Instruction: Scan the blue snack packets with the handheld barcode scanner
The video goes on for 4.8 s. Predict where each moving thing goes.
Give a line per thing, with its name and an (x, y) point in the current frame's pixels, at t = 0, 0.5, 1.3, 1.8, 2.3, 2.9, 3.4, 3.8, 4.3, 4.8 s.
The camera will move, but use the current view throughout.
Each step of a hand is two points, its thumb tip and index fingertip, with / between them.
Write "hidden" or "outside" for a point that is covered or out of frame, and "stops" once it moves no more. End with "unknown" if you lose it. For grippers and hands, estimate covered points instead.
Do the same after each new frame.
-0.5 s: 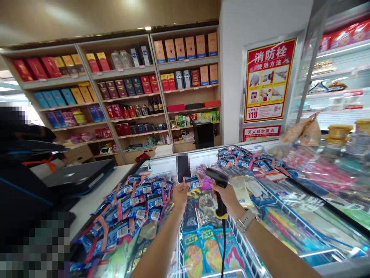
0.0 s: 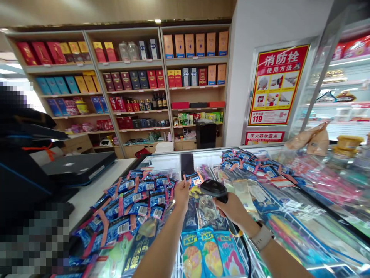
black and yellow barcode scanner: (220, 196) (217, 196) (158, 188) (227, 184) (272, 180) (268, 182) (269, 182) (227, 181) (215, 197) (211, 201)
blue snack packet: (194, 180) (195, 183) (137, 195) hidden hidden hidden hidden hidden hidden hidden
blue snack packet: hidden hidden hidden hidden hidden (246, 167) (240, 165) (208, 175) (183, 183) (185, 188)
left hand: (191, 179)/(189, 187) (190, 182)/(190, 185) (141, 195)/(137, 185) (198, 190)/(198, 178) (234, 158)/(229, 150) (249, 170)/(246, 163) (244, 171)/(235, 163) (212, 182)/(207, 179) (184, 185)/(183, 185) (185, 185)/(184, 187)
right hand: (211, 200)/(218, 208) (207, 190)/(208, 191) (154, 183)/(153, 183) (221, 177)/(222, 177) (266, 173)/(268, 174) (261, 174)/(264, 175) (263, 177)/(264, 180) (215, 179)/(221, 179) (205, 199)/(212, 207) (202, 202)/(209, 209)

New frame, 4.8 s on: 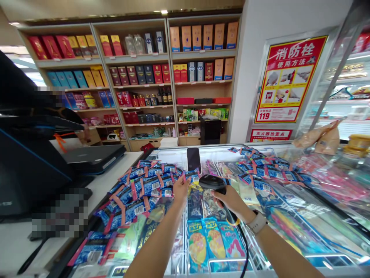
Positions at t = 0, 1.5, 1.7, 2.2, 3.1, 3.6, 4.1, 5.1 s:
black and yellow barcode scanner: (218, 190) (240, 183) (241, 181) (227, 186) (205, 182) (197, 184) (261, 177) (229, 183)
blue snack packet: hidden (223, 179) (220, 183) (202, 173) (177, 174) (177, 185) stops
blue snack packet: hidden hidden hidden hidden hidden hidden (244, 175) (201, 176)
left hand: (193, 176)/(191, 178) (225, 182)/(223, 177) (223, 182)/(215, 182) (203, 174)/(200, 176) (175, 176)/(175, 169) (171, 184)/(176, 176) (244, 177)/(239, 176) (200, 174)/(198, 176)
right hand: (210, 191)/(216, 198) (235, 177)/(236, 180) (235, 175)/(237, 178) (223, 190)/(229, 198) (201, 176)/(200, 179) (198, 176)/(198, 178) (258, 171)/(259, 175) (219, 182)/(224, 190)

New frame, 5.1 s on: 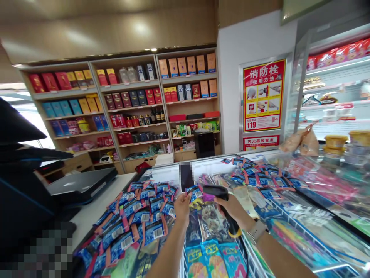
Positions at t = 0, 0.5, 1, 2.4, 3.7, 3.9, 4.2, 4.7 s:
black and yellow barcode scanner: (221, 198) (217, 204) (192, 205) (268, 187) (227, 204) (212, 208) (157, 212) (191, 202)
blue snack packet: (195, 194) (193, 194) (167, 205) (173, 207) (173, 207) hidden hidden hidden
blue snack packet: hidden hidden hidden (247, 184) (201, 188) (184, 196) (136, 213) (154, 206)
left hand: (192, 192)/(191, 195) (191, 192)/(189, 196) (162, 201)/(162, 197) (246, 185)/(241, 188) (199, 191)/(195, 196) (178, 195)/(177, 199) (131, 218)/(133, 206) (150, 211)/(154, 200)
right hand: (212, 199)/(217, 207) (213, 209)/(220, 220) (186, 197)/(186, 200) (258, 182)/(261, 185) (218, 202)/(221, 207) (205, 199)/(204, 199) (157, 205)/(155, 205) (189, 194)/(188, 195)

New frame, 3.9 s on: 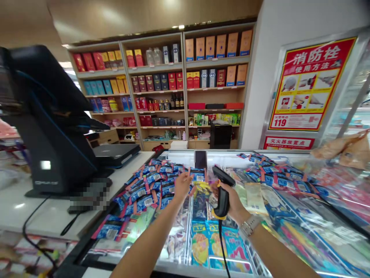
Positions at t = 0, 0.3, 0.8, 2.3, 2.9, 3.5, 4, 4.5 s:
black and yellow barcode scanner: (223, 190) (174, 183) (204, 182) (334, 187) (330, 185) (321, 184) (308, 182) (290, 179)
blue snack packet: (198, 176) (156, 181) (172, 179) hidden hidden hidden hidden hidden
pile of blue snack packets: (280, 175) (280, 175) (280, 175) (262, 171) (256, 175) (250, 179) (250, 183) (249, 185)
left hand: (193, 174)/(191, 177) (153, 183)/(155, 175) (168, 182)/(172, 174) (295, 182)/(289, 172) unknown
right hand: (218, 182)/(217, 182) (174, 177)/(173, 177) (202, 175)/(202, 176) (338, 181)/(333, 183) (333, 180)/(330, 183) (321, 177)/(319, 180) (307, 175)/(306, 178) (287, 171)/(283, 172)

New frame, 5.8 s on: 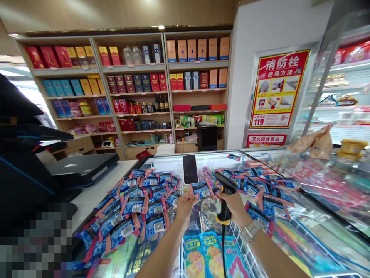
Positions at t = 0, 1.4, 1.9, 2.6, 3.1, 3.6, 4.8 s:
black and yellow barcode scanner: (226, 194) (171, 199) (222, 197) (244, 194) (227, 205) (230, 206) hidden
blue snack packet: (202, 190) (148, 199) hidden hidden hidden hidden hidden
blue snack packet: hidden hidden hidden (224, 195) (198, 187) (198, 187) hidden
left hand: (200, 194)/(198, 195) (143, 199)/(146, 191) (197, 199)/(199, 194) (227, 198)/(219, 195) (198, 187)/(196, 191) (199, 187)/(197, 190) (221, 184)/(221, 179)
right hand: (215, 192)/(220, 193) (169, 188)/(168, 191) (216, 188)/(217, 191) (239, 185)/(239, 189) (222, 211)/(227, 220) (222, 209)/(228, 219) unknown

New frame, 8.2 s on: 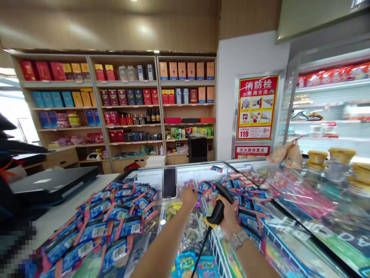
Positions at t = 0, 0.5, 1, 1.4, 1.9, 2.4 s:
black and yellow barcode scanner: (221, 203) (220, 201) (191, 216) (210, 207) (191, 217) (183, 217)
blue snack packet: (201, 188) (202, 191) (177, 203) (188, 208) (171, 204) (159, 201)
left hand: (197, 192)/(194, 187) (205, 197)/(200, 193) (176, 199)/(179, 200) (182, 207)/(178, 211) (169, 202)/(165, 208) (153, 199)/(151, 200)
right hand: (217, 195)/(218, 197) (211, 196)/(217, 199) (180, 212)/(187, 208) (200, 201)/(207, 203) (185, 223)/(190, 231) (174, 209)/(176, 212)

